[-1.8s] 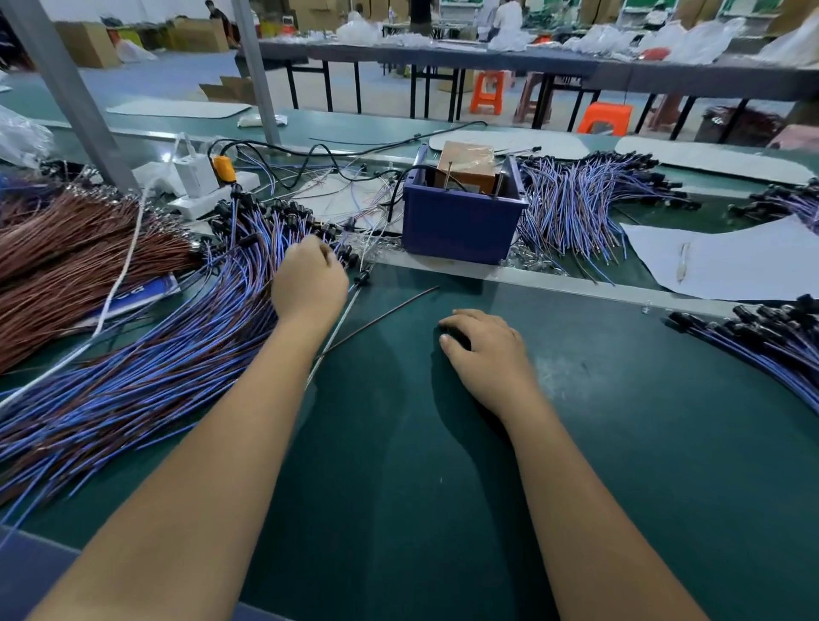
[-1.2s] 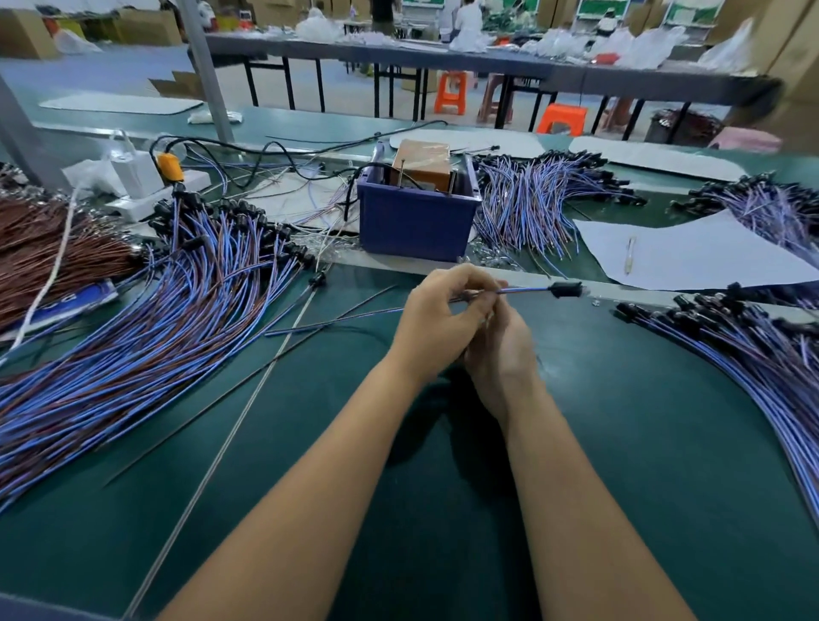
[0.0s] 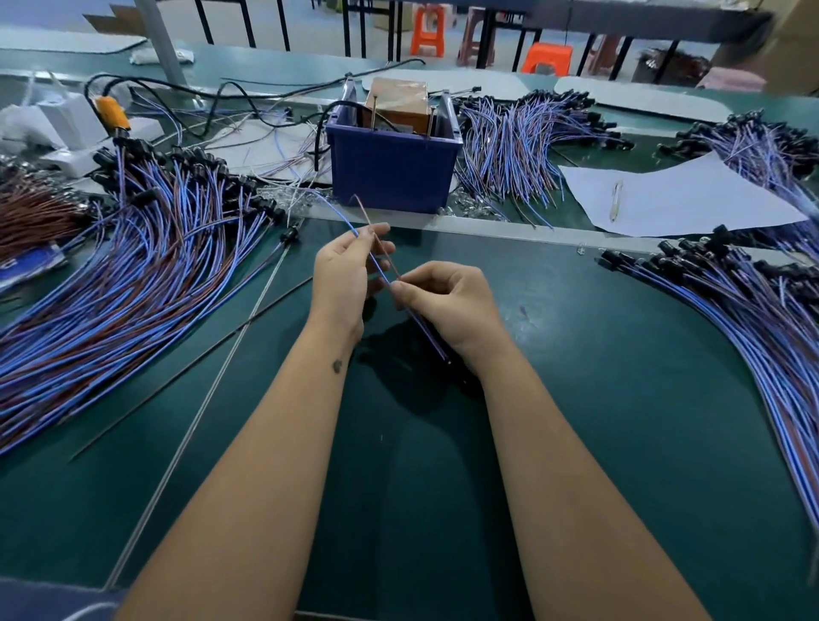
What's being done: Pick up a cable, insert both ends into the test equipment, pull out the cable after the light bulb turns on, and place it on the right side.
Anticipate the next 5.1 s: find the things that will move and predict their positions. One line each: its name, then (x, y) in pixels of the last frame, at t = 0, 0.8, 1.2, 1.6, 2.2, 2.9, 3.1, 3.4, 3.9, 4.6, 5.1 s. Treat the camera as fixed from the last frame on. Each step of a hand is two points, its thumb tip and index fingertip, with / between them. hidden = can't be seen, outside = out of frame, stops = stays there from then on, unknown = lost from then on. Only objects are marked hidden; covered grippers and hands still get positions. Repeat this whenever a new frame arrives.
blue and brown cable with black bulb socket: (388, 282) (369, 318) (420, 297) (420, 301) (379, 306) (355, 295) stops
left hand: (364, 232)/(389, 230) (414, 258)/(425, 251) (432, 269)/(444, 258) (426, 270)/(446, 257) (357, 234)/(377, 233) (336, 229)/(356, 241) (347, 230)/(366, 242) (343, 230)/(360, 255) (346, 230)/(367, 247) (346, 231)/(367, 253) (349, 231)/(369, 245)
right hand: (389, 290)/(394, 289) (438, 243)/(424, 280) (444, 259)/(436, 265) (443, 262)/(436, 268) (452, 245)/(444, 245) (444, 248)/(433, 243) (441, 248)/(432, 242) (440, 247)/(431, 242) (437, 247)/(428, 241) (434, 247)/(426, 238) (440, 246)/(433, 238)

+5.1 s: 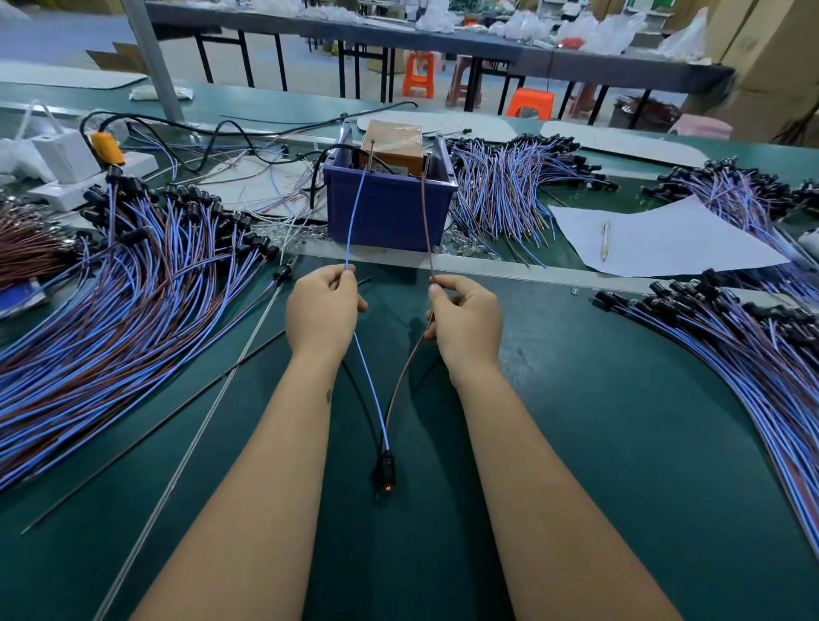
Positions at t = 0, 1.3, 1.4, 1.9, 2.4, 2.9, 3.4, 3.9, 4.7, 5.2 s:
blue and brown cable with black bulb socket: (356, 335) (355, 338) (364, 350) (386, 327) (390, 279) (565, 357) (807, 425) (785, 431) hidden hidden
blue and brown cable with black bulb socket: (186, 365) (186, 365) (186, 365) (186, 365) (186, 365) (186, 365) (186, 365) (186, 365) (191, 355) (244, 321)
left hand: (344, 271)/(365, 285) (345, 269)/(362, 278) (361, 274)/(371, 278) (357, 264)/(370, 269) (352, 264)/(364, 280) (506, 349)/(507, 348) (680, 448)/(733, 437) (398, 284)/(410, 274) (276, 303)/(275, 275) (328, 252)/(339, 239)
right hand: (436, 286)/(429, 279) (441, 286)/(432, 282) (427, 288)/(419, 282) (388, 322)/(372, 276) (461, 271)/(439, 266) (569, 290)/(547, 303) (745, 330)/(748, 330) (468, 316)/(459, 293) (402, 315)/(391, 313) (378, 302)/(358, 312)

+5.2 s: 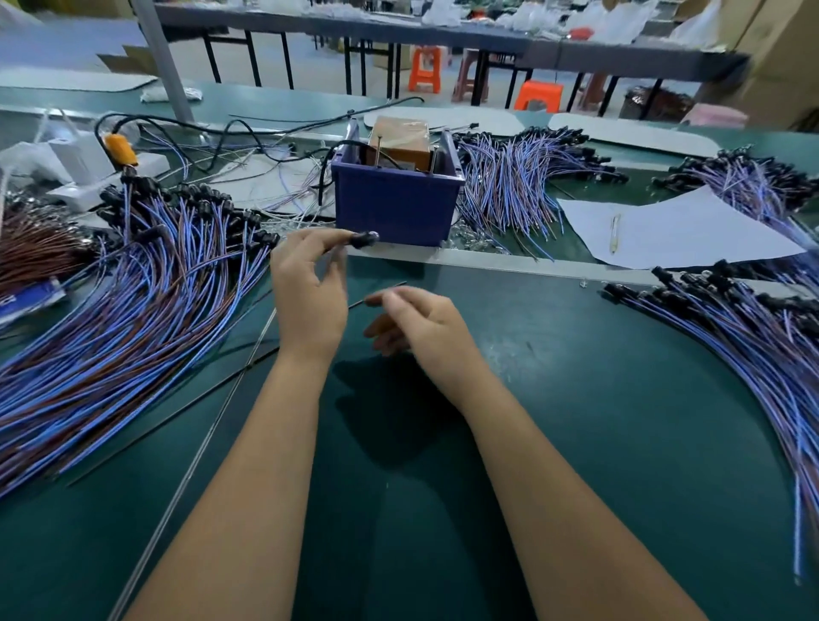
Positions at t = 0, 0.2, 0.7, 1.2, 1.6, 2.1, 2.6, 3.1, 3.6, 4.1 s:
blue and brown cable with black bulb socket: (256, 314) (317, 324) (484, 332) (431, 324) (458, 329) (450, 325) (449, 330) stops
left hand: (336, 247)/(347, 234) (410, 249)/(424, 234) (439, 363)/(473, 344) (409, 279)/(418, 283) (360, 270)/(373, 274) (348, 262)/(360, 270) (339, 259)/(350, 267) (359, 264)/(371, 271) stops
right hand: (386, 296)/(366, 306) (440, 260)/(383, 275) (481, 275)/(469, 272) (414, 297)/(415, 304) (467, 282)/(462, 281) (459, 284)/(451, 290) (452, 288)/(443, 288) (448, 288)/(439, 288) stops

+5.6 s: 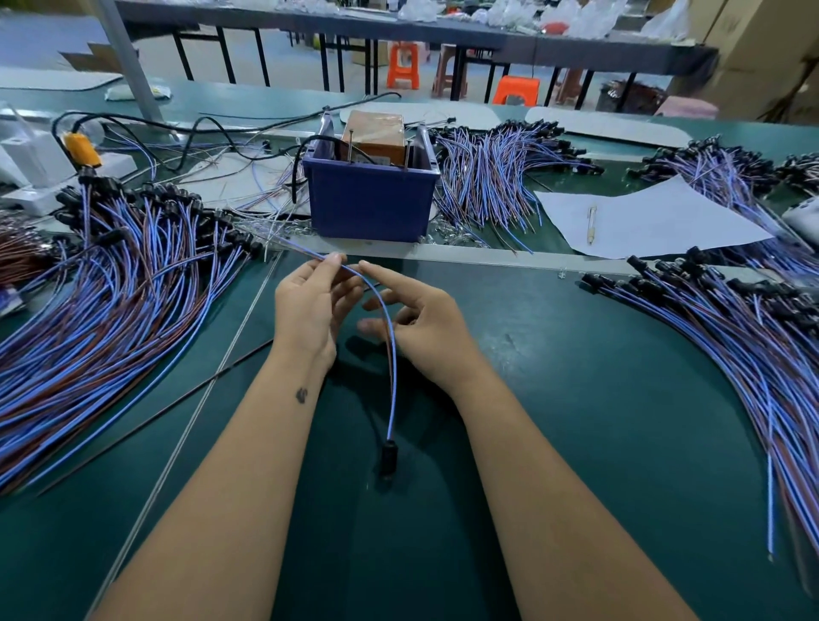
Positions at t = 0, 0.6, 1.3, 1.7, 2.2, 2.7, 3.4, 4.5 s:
blue and brown cable with black bulb socket: (383, 305) (428, 280) (690, 397) (769, 433) (753, 413) hidden hidden hidden
blue and brown cable with black bulb socket: hidden hidden hidden hidden hidden (173, 351) (298, 288) (383, 327)
left hand: (337, 257)/(343, 264) (393, 296)/(395, 297) (637, 408)/(680, 409) (686, 440)/(733, 434) (358, 294)/(368, 282) (242, 289)/(241, 271) (342, 252)/(367, 228) (365, 268)/(383, 271)
right hand: (361, 323)/(361, 260) (470, 272)/(458, 261) (680, 294)/(655, 312) (726, 300)/(745, 278) (387, 295)/(389, 266) (373, 311)/(363, 308) (385, 302)/(356, 290) (370, 312)/(352, 308)

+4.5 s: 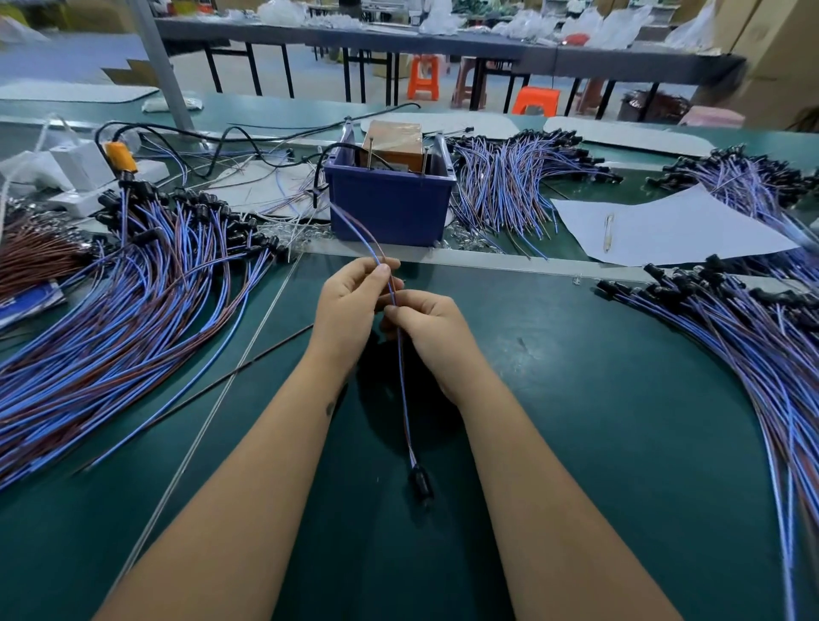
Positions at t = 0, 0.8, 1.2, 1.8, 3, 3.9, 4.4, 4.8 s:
blue and brown cable with black bulb socket: (398, 327) (411, 339) (374, 332) (384, 315) (387, 317) (393, 318) (402, 315) (393, 286)
left hand: (382, 269)/(398, 273) (413, 304)/(421, 316) (363, 264)/(375, 261) (365, 264)/(366, 235) (370, 264)/(373, 235) (376, 265)/(378, 246) (379, 249)/(392, 248) (326, 234)/(337, 240)
right hand: (385, 311)/(368, 307) (422, 283)/(416, 284) (451, 257)/(442, 263) (451, 248)/(442, 247) (448, 249)/(443, 242) (436, 250)/(428, 240) (397, 272)/(385, 255) (413, 292)/(395, 233)

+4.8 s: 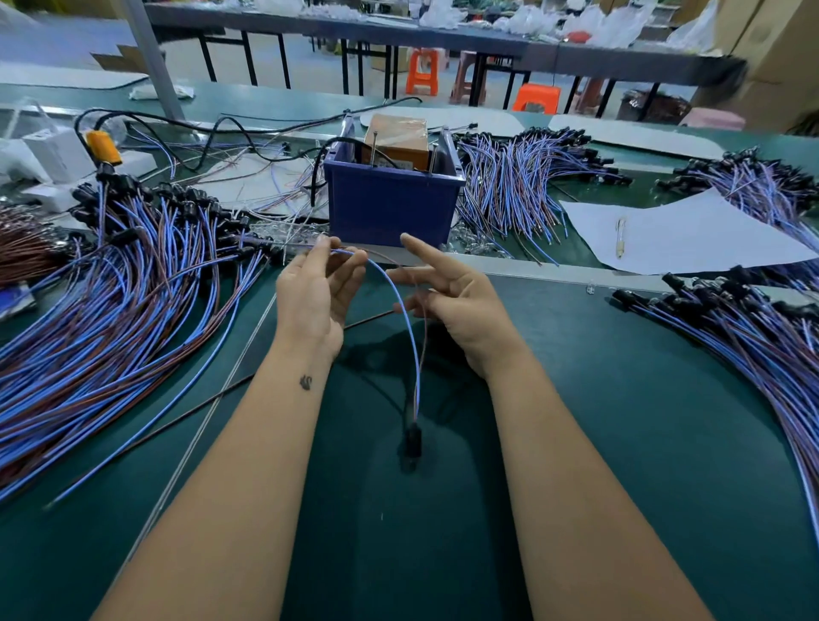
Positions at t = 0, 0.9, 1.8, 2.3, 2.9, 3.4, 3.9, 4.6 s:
blue and brown cable with black bulb socket: (398, 294) (413, 256) (767, 385) (801, 463) hidden hidden hidden hidden
blue and brown cable with black bulb socket: hidden hidden hidden hidden hidden (195, 351) (206, 333) (199, 326)
left hand: (325, 237)/(338, 244) (388, 268)/(377, 276) (708, 441)/(748, 437) (719, 455)/(752, 435) (329, 308)/(338, 302) (273, 298)/(276, 276) (254, 259)/(251, 255) (236, 245)/(239, 245)
right hand: (419, 302)/(401, 237) (449, 259)/(452, 233) (759, 266)/(733, 292) (815, 356)/(818, 334) (389, 316)/(397, 284) (391, 319)/(387, 309) stops

